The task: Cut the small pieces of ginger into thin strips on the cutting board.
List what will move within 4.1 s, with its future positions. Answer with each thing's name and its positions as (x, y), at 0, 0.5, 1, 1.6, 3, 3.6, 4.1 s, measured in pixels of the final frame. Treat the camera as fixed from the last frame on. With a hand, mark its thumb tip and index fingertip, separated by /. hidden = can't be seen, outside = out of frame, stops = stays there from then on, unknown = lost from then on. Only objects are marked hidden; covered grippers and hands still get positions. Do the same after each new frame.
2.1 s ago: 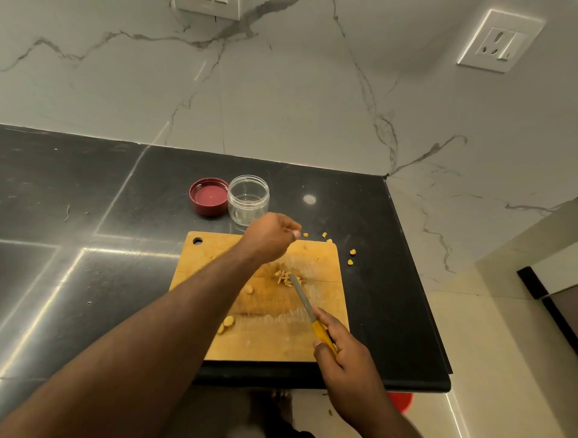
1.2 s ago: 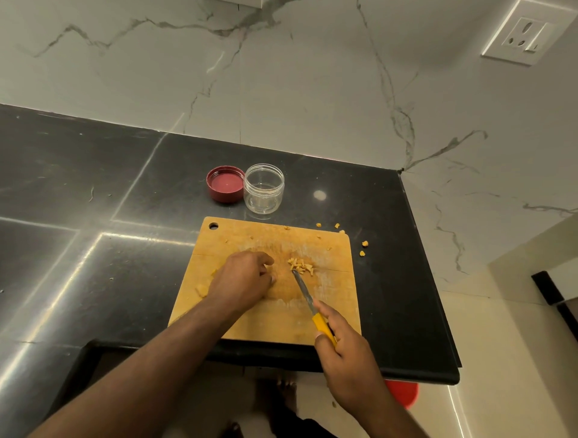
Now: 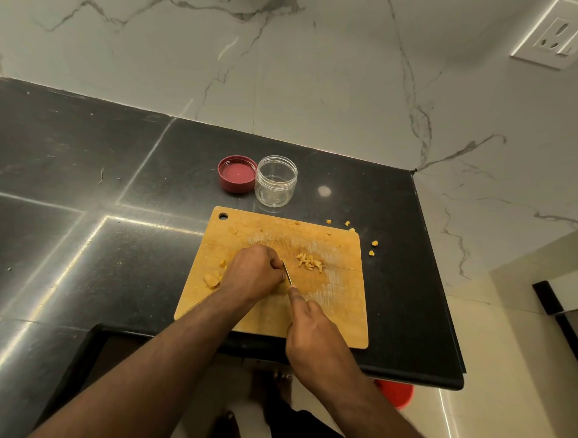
yellow-handled knife: (294, 291) (312, 295) (298, 293) (298, 295) (328, 320) (327, 302) (339, 303)
right hand: (294, 315)/(290, 276) (310, 322)/(308, 285) (299, 315)/(295, 279) (303, 321)/(297, 284) (336, 332)/(321, 303) (334, 314)/(326, 282) (344, 319)/(333, 288)

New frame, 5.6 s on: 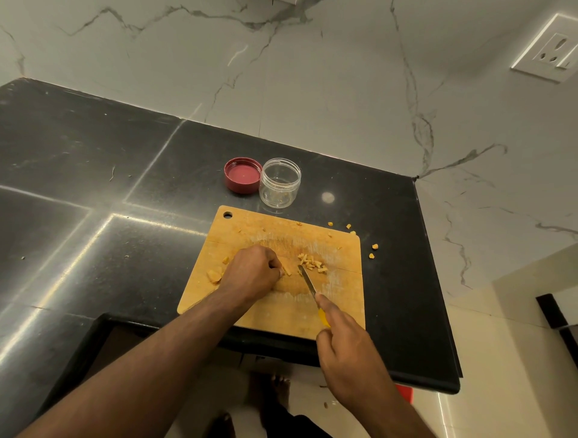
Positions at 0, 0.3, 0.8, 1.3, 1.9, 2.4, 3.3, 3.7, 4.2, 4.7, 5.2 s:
yellow-handled knife: (318, 301) (298, 293) (298, 296) (321, 301) (310, 302) (309, 305) (315, 304) (310, 300) (292, 292) (302, 299) (306, 285)
small ginger slice: hidden hidden hidden hidden (242, 260) (229, 259) (277, 271) stops
left hand: (278, 269)/(281, 269) (277, 268)/(279, 273) (276, 268)/(279, 273) (267, 264)/(278, 261) (236, 252)/(244, 247) (228, 253)/(231, 248) (277, 260)/(278, 258) (276, 267)/(275, 263) (275, 266)/(275, 268) (277, 264)/(275, 265) (278, 265)/(276, 262)
right hand: (318, 319)/(315, 282) (300, 312)/(295, 278) (303, 319)/(297, 285) (319, 321)/(315, 285) (317, 323)/(310, 290) (310, 324)/(306, 287) (317, 322)/(313, 286) (313, 314)/(309, 280) (293, 315)/(290, 280) (303, 326)/(300, 289) (305, 311)/(303, 276)

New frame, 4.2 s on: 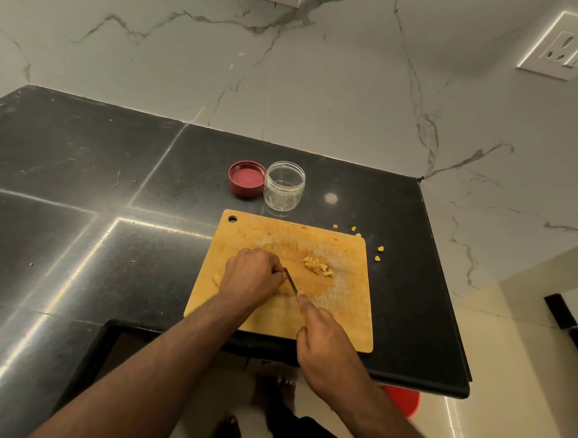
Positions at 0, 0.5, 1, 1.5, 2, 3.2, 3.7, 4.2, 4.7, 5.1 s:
yellow-handled knife: (298, 296) (309, 303) (312, 290) (322, 318) (304, 302) (298, 297) (301, 309) (303, 293) (316, 303) (322, 303)
right hand: (300, 320)/(296, 284) (310, 331)/(306, 294) (312, 316)/(310, 281) (333, 329)/(320, 303) (306, 317)/(302, 284) (301, 318)/(297, 283) (306, 334)/(298, 302) (306, 316)/(302, 280) (328, 324)/(314, 293) (327, 315)/(318, 288)

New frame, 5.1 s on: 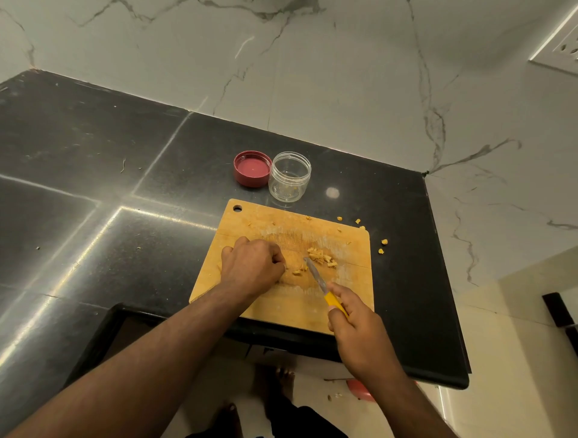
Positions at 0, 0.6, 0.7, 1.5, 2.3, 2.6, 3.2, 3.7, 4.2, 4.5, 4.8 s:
yellow-handled knife: (327, 293) (306, 287) (302, 285) (312, 290) (308, 300) (302, 296) (305, 302) (320, 295) (313, 299) (326, 290) (317, 296)
small ginger slice: hidden hidden hidden hidden hidden (252, 288) (252, 288) (252, 288) (255, 286) (253, 286) (254, 273)
left hand: (282, 256)/(282, 258) (283, 256)/(281, 256) (284, 256)/(281, 257) (281, 258)/(281, 260) (279, 258)/(280, 259) (259, 247)/(268, 244) (237, 243)/(250, 237) (231, 244)/(238, 237) (262, 280)/(266, 273) (257, 280)/(262, 276) (257, 269)/(262, 267)
right hand: (332, 304)/(323, 278) (307, 304)/(306, 268) (303, 306)/(301, 270) (312, 318)/(310, 282) (311, 328)/(307, 292) (305, 317)/(301, 282) (313, 322)/(306, 290) (326, 317)/(319, 284) (321, 320)/(311, 288) (328, 308)/(323, 276) (322, 312)/(316, 281)

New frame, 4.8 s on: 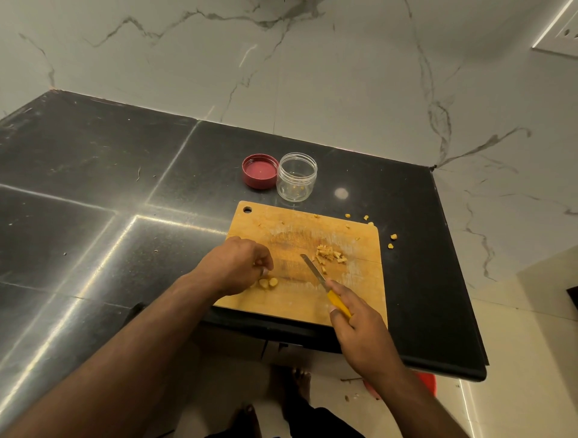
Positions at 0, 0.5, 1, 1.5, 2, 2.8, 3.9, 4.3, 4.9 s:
yellow-handled knife: (327, 290) (329, 290) (333, 294) (328, 295) (315, 292) (325, 287) (328, 288) (310, 286) (313, 296)
small ginger slice: (266, 271) (279, 271) (291, 265) stops
left hand: (268, 267)/(273, 265) (282, 266)/(284, 263) (291, 261)/(290, 252) (291, 261)/(289, 255) (292, 261)/(291, 259) (292, 260)/(290, 257) (291, 261)/(288, 257) stops
right hand: (332, 305)/(326, 275) (333, 305)/(328, 276) (338, 306)/(332, 278) (332, 309)/(330, 278) (319, 306)/(314, 274) (326, 310)/(322, 275) (329, 308)/(326, 274) (313, 305)/(308, 272) (319, 317)/(314, 282)

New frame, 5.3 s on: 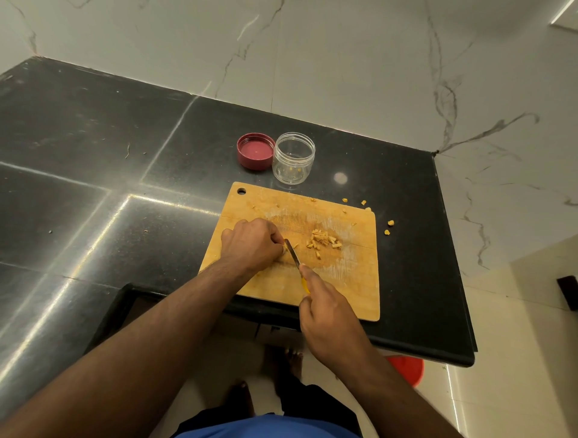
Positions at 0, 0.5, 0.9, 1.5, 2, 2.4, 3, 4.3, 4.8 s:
yellow-handled knife: (301, 270) (299, 274) (303, 271) (300, 277) (301, 276) (299, 271) (322, 281) (381, 251) (379, 260)
left hand: (281, 243)/(281, 245) (282, 242)/(280, 245) (281, 242)/(280, 245) (283, 242)/(279, 243) (283, 242)/(279, 244) (284, 239)/(278, 242) (277, 237)/(280, 235) (250, 228)/(255, 223) (250, 227)/(256, 223)
right hand: (303, 290)/(300, 257) (302, 296)/(299, 262) (306, 293)/(302, 259) (302, 301)/(299, 267) (303, 292)/(301, 260) (301, 288)/(297, 258) (323, 298)/(318, 266) (382, 264)/(385, 240) (378, 274)/(374, 252)

